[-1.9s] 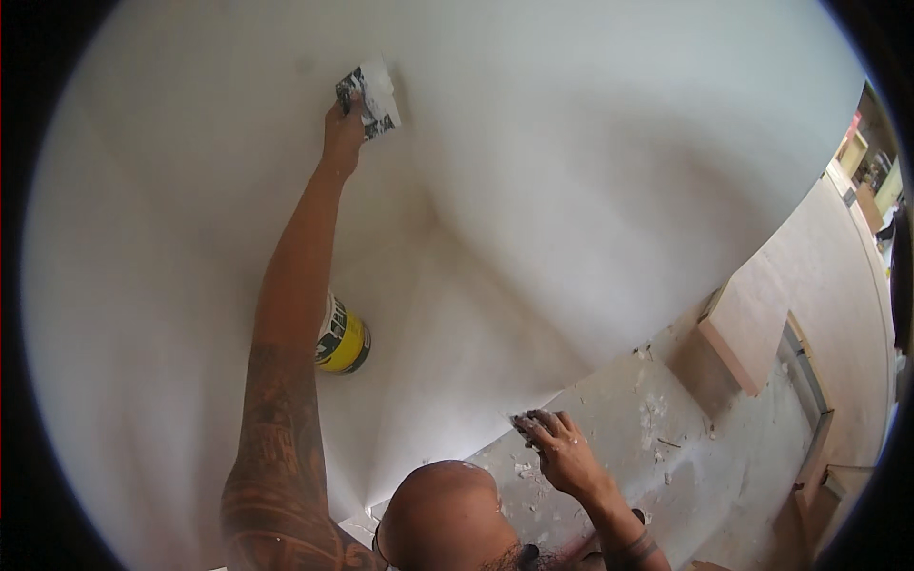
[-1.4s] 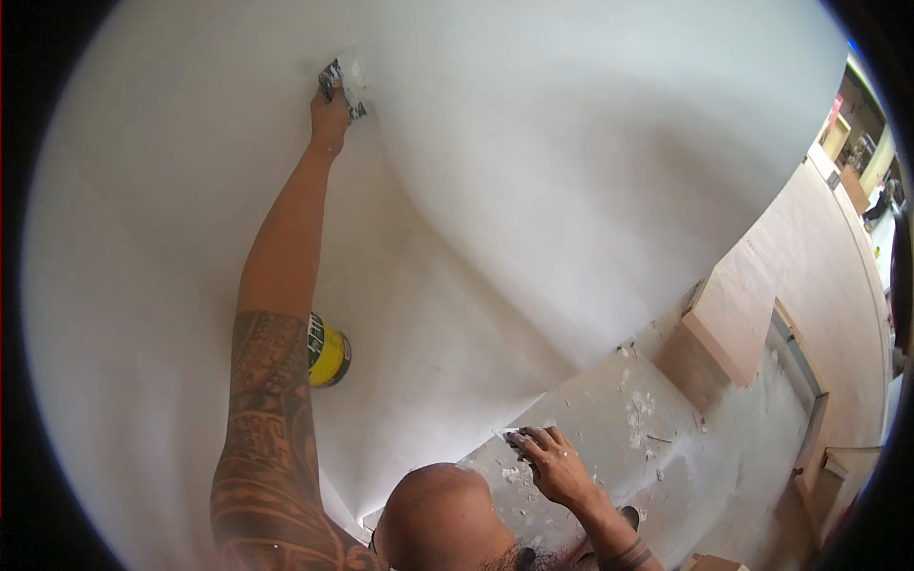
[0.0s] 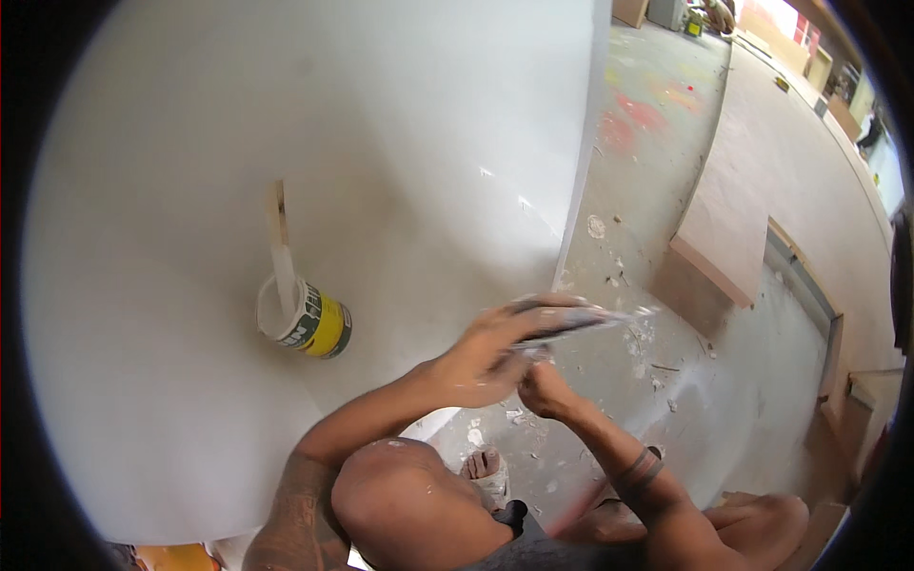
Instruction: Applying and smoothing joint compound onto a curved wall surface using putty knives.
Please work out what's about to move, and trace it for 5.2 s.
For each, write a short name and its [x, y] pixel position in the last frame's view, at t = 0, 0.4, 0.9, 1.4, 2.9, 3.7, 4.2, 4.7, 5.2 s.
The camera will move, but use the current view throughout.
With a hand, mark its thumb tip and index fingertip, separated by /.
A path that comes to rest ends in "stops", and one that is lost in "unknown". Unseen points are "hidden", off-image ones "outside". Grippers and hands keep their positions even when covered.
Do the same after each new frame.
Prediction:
wide putty scraper with mottled black grip: [571, 323] [506, 359] [331, 181] [328, 101] [430, 331] [342, 141] [355, 146] [412, 193] [564, 315]
wide steel putty scraper with dark grip: hidden [529, 314] [544, 328] [558, 347] [493, 329] [520, 376] [521, 378] [542, 343] [619, 291]
left hand: [532, 350]/[589, 312] [500, 379]/[517, 350] [320, 192]/[322, 190] [325, 106]/[330, 98] [408, 317]/[427, 314] [337, 145]/[342, 144] [352, 147]/[356, 142] [412, 203]/[410, 194] [553, 340]/[559, 300]
right hand: [508, 369]/[501, 350] [542, 331]/[521, 318] [580, 332]/[554, 311] [586, 347]/[572, 328] [520, 354]/[489, 328] [541, 393]/[520, 371] [543, 394]/[520, 372] [571, 371]/[538, 341] [629, 336]/[620, 291]

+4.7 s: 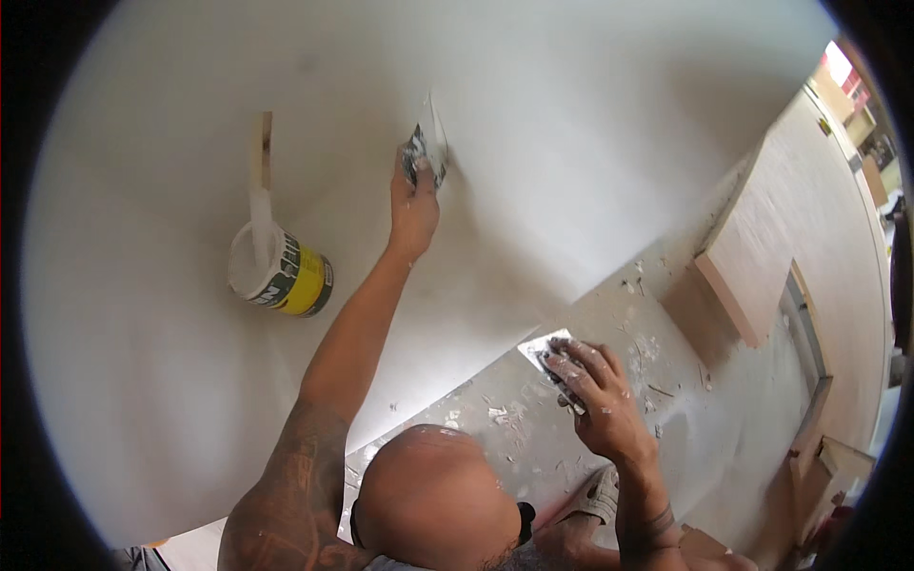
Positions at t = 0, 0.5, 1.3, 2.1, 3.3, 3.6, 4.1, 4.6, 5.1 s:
wide putty scraper with mottled black grip: [427, 147] [583, 332] [498, 347] [334, 138] [406, 90] [479, 165] [595, 349] [521, 371] [363, 136]
wide steel putty scraper with dark grip: [553, 360] [664, 336] [555, 356] [504, 341] [528, 356] [564, 347] [756, 385] [578, 336] [586, 358]
left hand: [425, 159]/[425, 148] [563, 355]/[583, 316] [480, 372]/[506, 341] [312, 148]/[323, 148] [402, 94]/[415, 102] [481, 186]/[486, 173] [557, 373]/[586, 341] [505, 386]/[538, 359] [359, 148]/[368, 144]
right hand: [577, 396]/[550, 360] [657, 386]/[669, 342] [547, 392]/[573, 356] [523, 369]/[492, 336] [544, 382]/[518, 352] [589, 384]/[560, 345] [734, 446]/[763, 396] [570, 380]/[568, 348] [626, 379]/[619, 340]

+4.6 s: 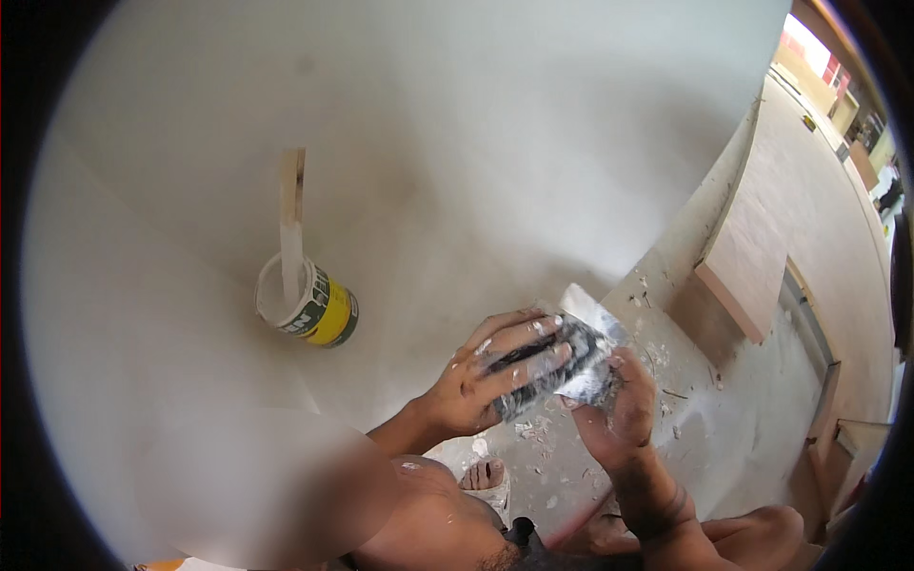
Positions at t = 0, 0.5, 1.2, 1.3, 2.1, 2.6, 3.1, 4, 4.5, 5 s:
wide putty scraper with mottled black grip: [550, 367] [385, 175] [424, 145] [460, 182] [524, 348] [370, 205] [365, 76] [500, 163] [632, 355] [554, 362]
wide steel putty scraper with dark grip: [594, 335] [603, 355] [634, 371] [635, 372] [541, 392] [530, 348] [545, 365] [583, 345] [796, 330] [604, 357]
left hand: [535, 385]/[565, 352] [382, 186]/[389, 182] [426, 160]/[424, 146] [458, 201]/[455, 180] [513, 335]/[542, 341] [344, 211]/[362, 203] [354, 73]/[361, 78] [501, 188]/[498, 167] [579, 386]/[627, 343] [537, 397]/[566, 353]
right hand: [591, 374]/[587, 348] [639, 367]/[629, 337] [667, 379]/[653, 356] [669, 382]/[653, 358] [547, 427]/[531, 417] [560, 380]/[527, 348] [563, 390]/[535, 359] [602, 383]/[575, 346] [782, 399]/[811, 367] [622, 371]/[597, 345]

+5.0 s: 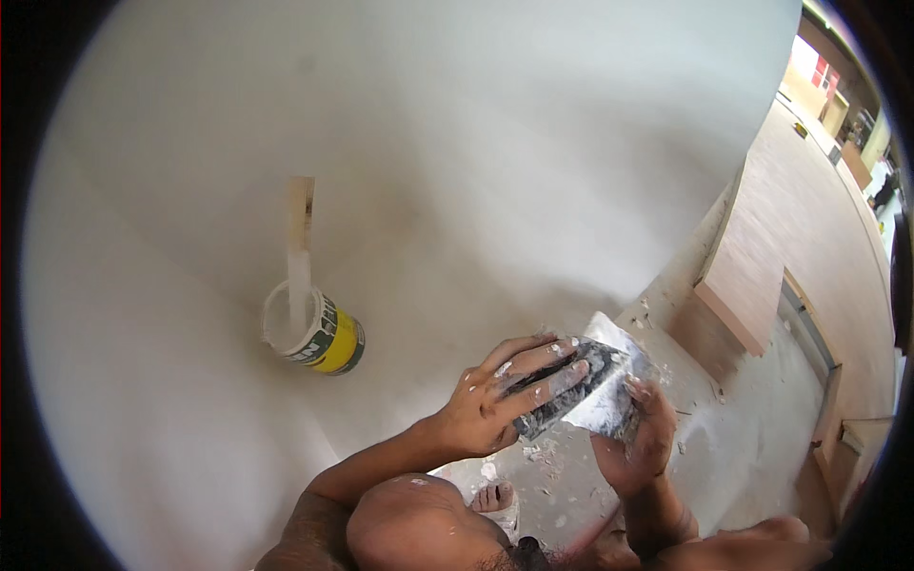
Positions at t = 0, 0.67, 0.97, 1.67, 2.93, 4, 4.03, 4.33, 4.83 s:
wide putty scraper with mottled black grip: [568, 385] [364, 93] [407, 94] [567, 349] [376, 402] [309, 377] [305, 373] [278, 342] [283, 331]
wide steel putty scraper with dark grip: [614, 378] [643, 375] [678, 378] [741, 393] [363, 277] [300, 262] [292, 254] [226, 249] [300, 304]
wooden stir stick: [299, 250] [299, 250] [299, 250] [299, 250] [299, 250] [252, 247] [243, 244] [188, 262] [236, 235]
left hand: [553, 419]/[581, 377] [361, 87]/[371, 90] [407, 103]/[412, 105] [548, 369]/[564, 344] [348, 406]/[359, 389] [285, 391]/[294, 377] [279, 384]/[287, 370] [251, 348]/[264, 337] [258, 337]/[271, 327]
right hand: [631, 391]/[608, 368] [677, 394]/[674, 355] [703, 401]/[697, 367] [721, 435]/[754, 398] [328, 244]/[339, 253] [232, 230]/[269, 226] [222, 217]/[260, 213] [147, 206]/[187, 210] [226, 265]/[263, 260]

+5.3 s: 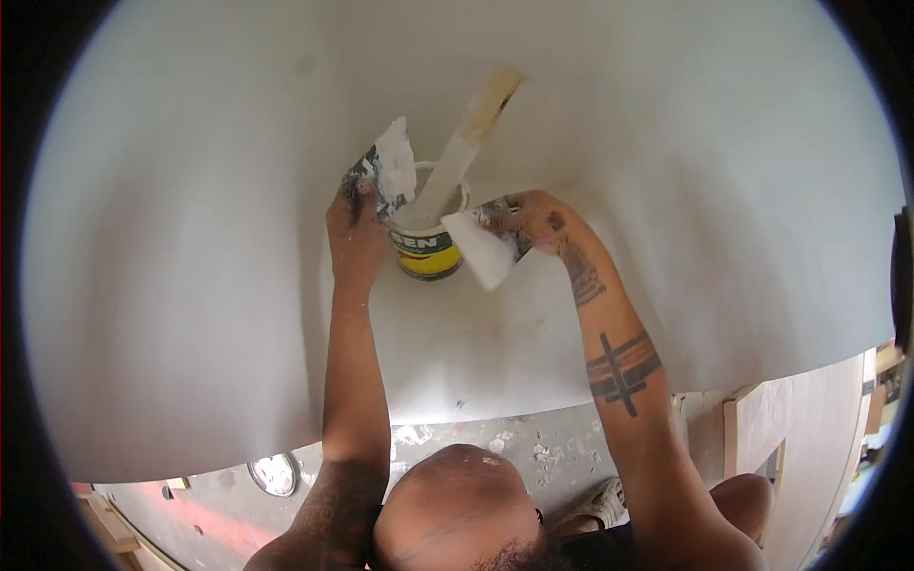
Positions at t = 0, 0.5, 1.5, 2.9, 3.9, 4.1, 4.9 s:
wide putty scraper with mottled black grip: [383, 171] [504, 209] [531, 317] [591, 141] [643, 372] [649, 414] [621, 403]
wide steel putty scraper with dark grip: [486, 243] [498, 243] [578, 343] [572, 398] [746, 453] [757, 462] [640, 396]
left hand: [364, 181]/[374, 175] [456, 238]/[503, 201] [515, 295]/[532, 299] [590, 145]/[587, 141] [638, 394]/[644, 366] [639, 432]/[659, 402] [602, 415]/[641, 396]
right hand: [484, 214]/[488, 219] [480, 242]/[487, 208] [584, 378]/[577, 348] [578, 427]/[578, 397] [730, 486]/[753, 451] [744, 490]/[757, 466] [641, 408]/[632, 400]

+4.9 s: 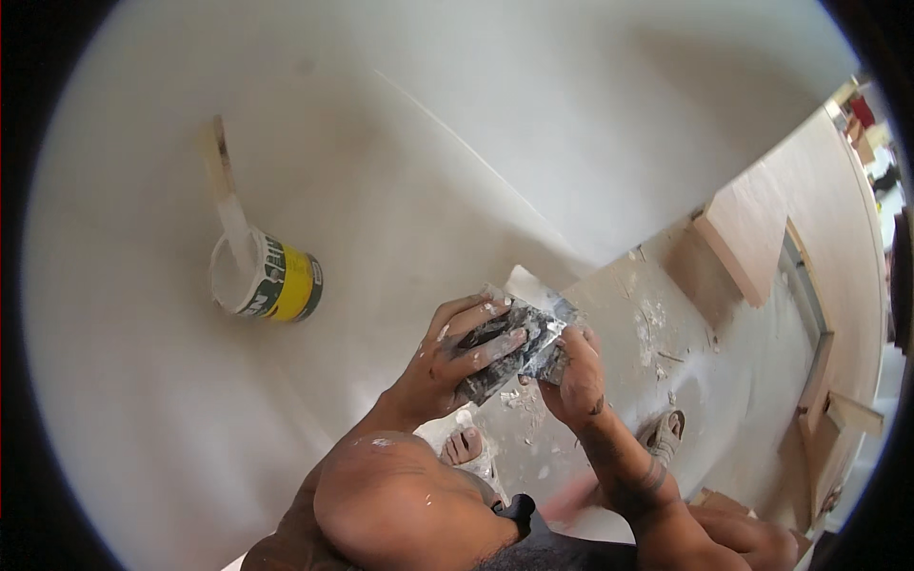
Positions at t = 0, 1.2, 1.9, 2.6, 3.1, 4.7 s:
wide putty scraper with mottled black grip: [507, 350] [303, 76] [321, 57] [438, 148] [601, 318] [380, 254]
wide steel putty scraper with dark grip: [546, 314] [500, 329] [493, 345] [586, 335] [731, 332] [502, 319]
left hand: [502, 367]/[518, 336] [299, 81]/[308, 83] [319, 56]/[327, 57] [437, 158]/[447, 163] [573, 337]/[589, 304] [346, 247]/[378, 234]
right hand: [555, 327]/[538, 324] [521, 349]/[498, 324] [518, 368]/[497, 343] [597, 360]/[584, 338] [719, 390]/[740, 345] [528, 341]/[488, 318]

